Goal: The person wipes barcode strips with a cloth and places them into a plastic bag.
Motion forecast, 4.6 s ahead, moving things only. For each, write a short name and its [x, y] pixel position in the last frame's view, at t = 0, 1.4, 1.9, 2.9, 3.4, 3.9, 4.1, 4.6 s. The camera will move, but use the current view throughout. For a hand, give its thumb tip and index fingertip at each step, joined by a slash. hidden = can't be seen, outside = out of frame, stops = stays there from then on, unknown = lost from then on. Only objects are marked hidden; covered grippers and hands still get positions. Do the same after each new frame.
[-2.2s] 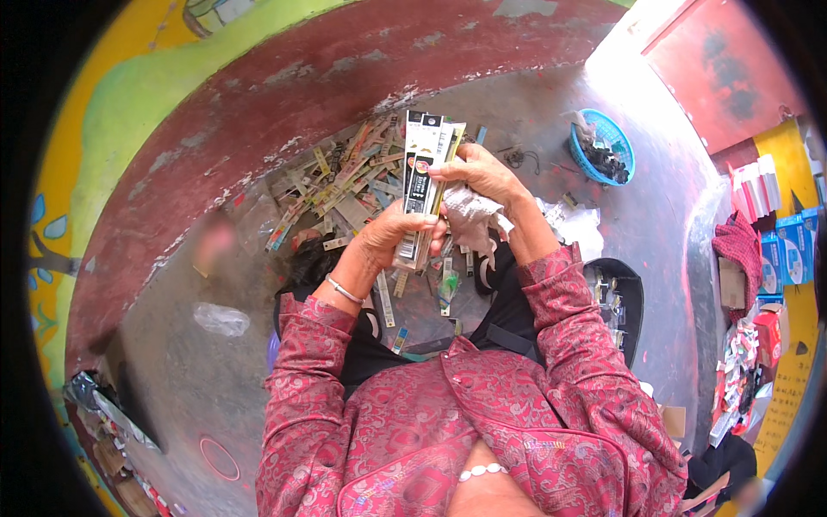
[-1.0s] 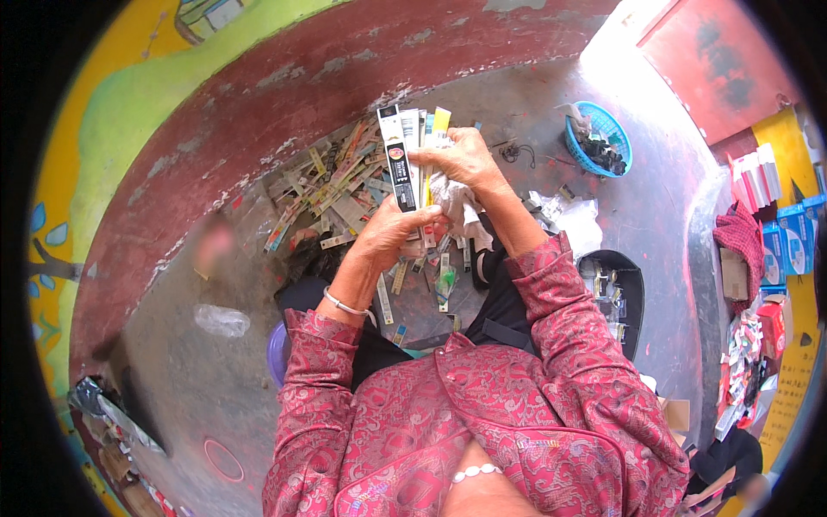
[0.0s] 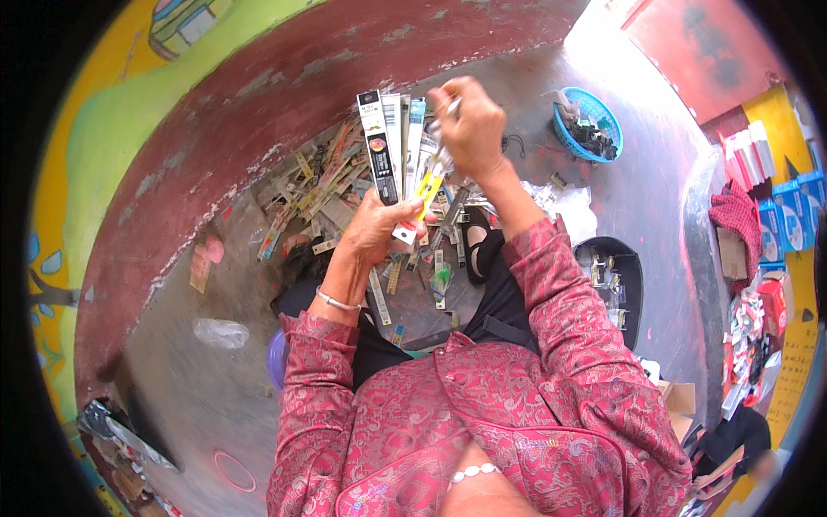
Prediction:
bundle of barcode strips: [398, 158] [387, 160] [381, 165] [377, 164] [378, 168] [392, 175] [370, 169] [361, 171]
whitish wiping cloth: [443, 134] [436, 180] [449, 181] [438, 196] [425, 152] [491, 107] [461, 191] [456, 187]
left hand: [421, 201]/[424, 191] [414, 195]/[419, 186] [397, 188]/[406, 170] [404, 191]/[398, 170] [410, 195]/[404, 178] [412, 209]/[408, 189] [393, 192]/[387, 173] [378, 185]/[394, 173]
right hand: [434, 94]/[447, 93] [400, 160]/[401, 161] [421, 135]/[420, 135] [407, 158]/[408, 168] [415, 122]/[424, 125] [496, 70]/[502, 82] [427, 138]/[443, 154] [425, 147]/[427, 152]

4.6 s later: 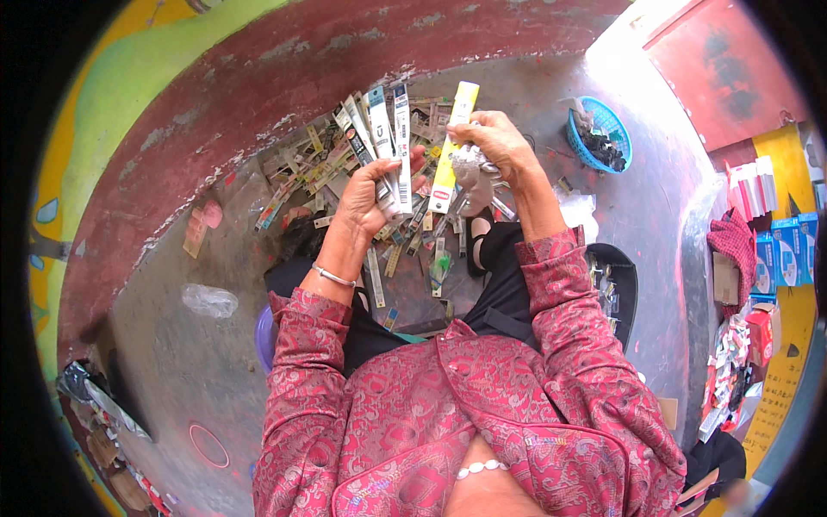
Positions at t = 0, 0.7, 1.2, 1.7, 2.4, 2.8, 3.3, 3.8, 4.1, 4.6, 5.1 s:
bundle of barcode strips: [382, 145] [373, 148] [394, 139] [397, 148] [399, 146] [400, 147] [411, 142] [402, 141] [428, 128] [425, 131] [413, 135]
whitish wiping cloth: [474, 173] [454, 169] [442, 181] [451, 183] [430, 149] [500, 126] [458, 197] [472, 184] [469, 182] [493, 126] [500, 147]
left hand: [399, 161]/[414, 152] [396, 158]/[402, 152] [423, 169]/[421, 154] [406, 168]/[415, 157] [424, 176]/[420, 159] [417, 177]/[414, 160] [427, 180]/[427, 163] [425, 163]/[429, 150] [443, 166]/[442, 152] [440, 166]/[439, 151] [426, 168]/[430, 158]
right hand: [449, 130]/[450, 136] [441, 126]/[439, 129] [423, 127]/[421, 137] [428, 135]/[430, 148] [426, 119]/[438, 120] [512, 80]/[518, 90] [421, 148]/[422, 142] [445, 127]/[439, 127] [445, 126]/[440, 125] [506, 87]/[508, 97] [503, 95]/[492, 108]

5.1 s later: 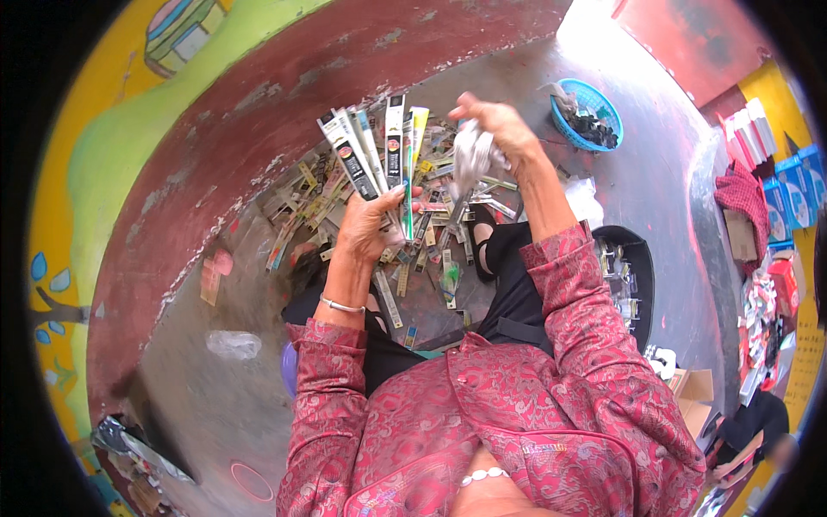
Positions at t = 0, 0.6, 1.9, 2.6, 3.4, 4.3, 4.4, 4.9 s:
bundle of barcode strips: [382, 160] [363, 169] [393, 160] [389, 158] [388, 170] [384, 164] [387, 166] [388, 173]
whitish wiping cloth: [472, 153] [452, 183] [432, 190] [445, 181] [481, 113] [439, 167] [438, 167] [417, 159]
left hand: [401, 191]/[405, 179] [394, 188]/[402, 168] [417, 205]/[420, 191] [407, 184]/[411, 174] [408, 195]/[409, 190] [409, 188]/[407, 182] [412, 188]/[411, 181] [416, 196]/[412, 186]
right hand: [462, 100]/[456, 115] [426, 136]/[430, 136] [411, 155]/[413, 156] [425, 137]/[420, 140] [488, 71]/[496, 72] [423, 122]/[422, 122] [422, 120]/[425, 117] [408, 130]/[408, 126]

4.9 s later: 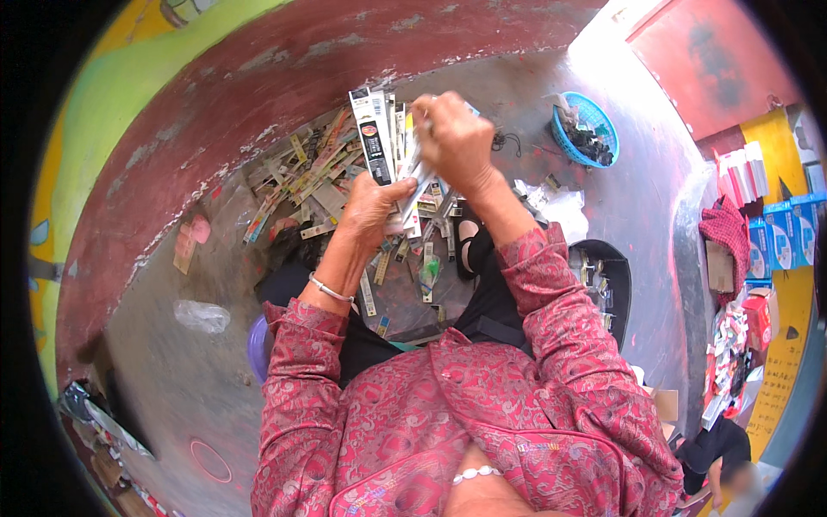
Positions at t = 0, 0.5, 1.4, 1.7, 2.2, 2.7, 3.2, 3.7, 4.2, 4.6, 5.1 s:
bundle of barcode strips: [393, 155] [389, 149] [395, 151] [405, 147] [402, 153] [401, 153] [393, 155] [378, 150] [377, 146] [396, 147] [407, 149]
whitish wiping cloth: [426, 145] [451, 178] [455, 165] [467, 156] [457, 149] [456, 124] [457, 158] [483, 128] [463, 152] [438, 157] [428, 161]
left hand: [418, 183]/[415, 173] [405, 171]/[406, 163] [412, 171]/[414, 159] [413, 171]/[420, 170] [415, 173]/[419, 166] [414, 189]/[416, 174] [400, 167]/[410, 167] [391, 162]/[397, 166] [391, 162]/[398, 166] [399, 163]/[409, 171] [420, 189]/[417, 184]
right hand: [422, 115]/[423, 110] [432, 127]/[422, 118] [448, 115]/[452, 118] [463, 100]/[466, 107] [455, 103]/[460, 110] [462, 92]/[466, 92] [445, 118]/[445, 115] [503, 82]/[505, 84] [467, 102]/[471, 101] [434, 121]/[434, 119] [420, 121]/[429, 119]

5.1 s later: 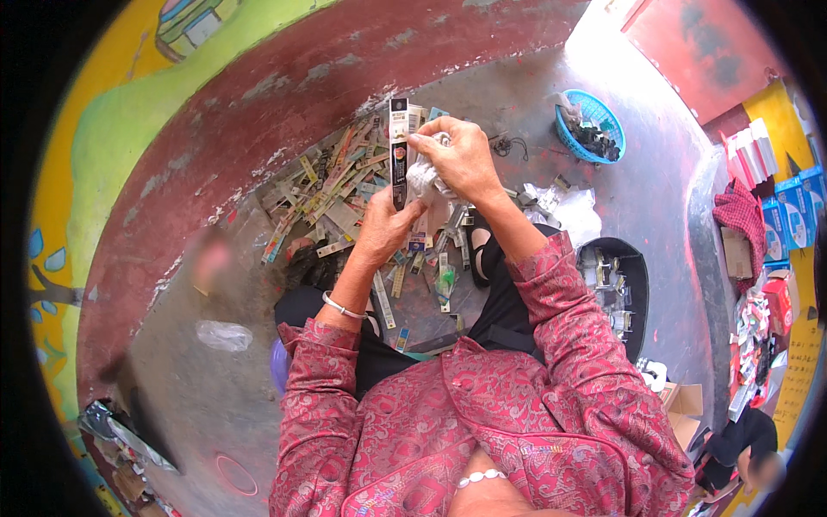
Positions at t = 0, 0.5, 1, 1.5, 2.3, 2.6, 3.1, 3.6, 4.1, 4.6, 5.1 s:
bundle of barcode strips: [407, 165] [405, 165] [406, 169] [416, 164] [415, 164] [412, 161] [406, 165] [399, 161] [411, 169] [389, 178] [390, 179]
whitish wiping cloth: [428, 176] [431, 169] [432, 166] [452, 164] [442, 167] [467, 146] [444, 179] [474, 147] [464, 174] [452, 180] [447, 185]
left hand: [423, 204]/[421, 199] [423, 202]/[423, 202] [422, 202]/[417, 199] [424, 211]/[426, 201] [413, 186]/[424, 186] [421, 200]/[421, 190] [407, 201]/[400, 190] [410, 198]/[401, 187] [409, 196]/[405, 161] [396, 215]/[414, 192] [394, 199]/[417, 186]
right hand: [415, 138]/[425, 135] [423, 136]/[428, 138] [421, 127]/[435, 121] [450, 114]/[443, 105] [434, 130]/[433, 120] [466, 100]/[485, 92] [433, 136]/[431, 137] [480, 96]/[476, 93] [447, 126]/[442, 128] [430, 132]/[427, 137] [427, 140]/[423, 142]

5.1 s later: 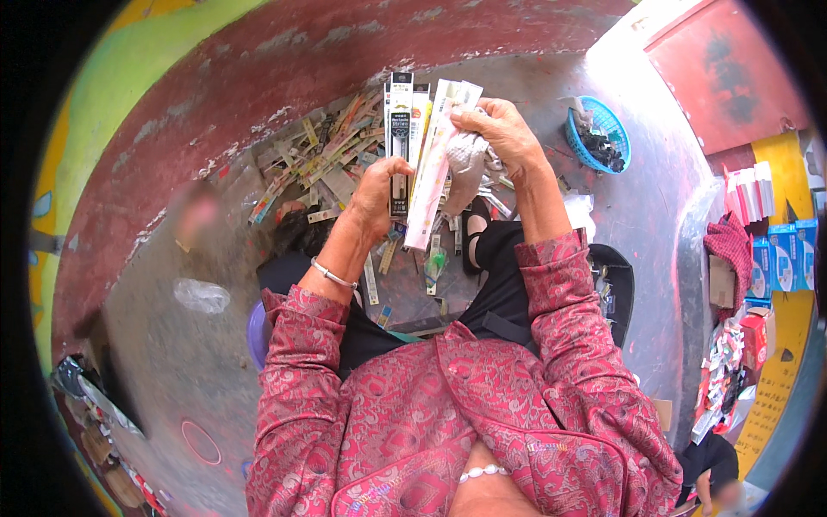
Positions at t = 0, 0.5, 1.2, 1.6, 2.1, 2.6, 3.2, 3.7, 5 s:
bundle of barcode strips: [408, 149] [409, 151] [414, 148] [405, 137] [396, 136] [410, 139] [422, 156] [416, 151] [405, 151]
whitish wiping cloth: [467, 164] [470, 163] [457, 150] [453, 182] [486, 170] [451, 173] [463, 102] [461, 101] [486, 154]
left hand: [409, 169]/[434, 160] [411, 164]/[436, 159] [425, 166]/[436, 154] [426, 161]/[426, 144] [414, 156]/[424, 144] [427, 163]/[430, 145] [434, 194]/[438, 166] [429, 189]/[435, 167] [421, 156]/[430, 150]
right hand: [455, 115]/[449, 117] [455, 113]/[448, 117] [444, 108]/[447, 114] [423, 145]/[438, 147] [466, 120]/[453, 117] [435, 130]/[438, 129] [478, 76]/[484, 69] [467, 89]/[469, 77] [481, 101]/[475, 100]

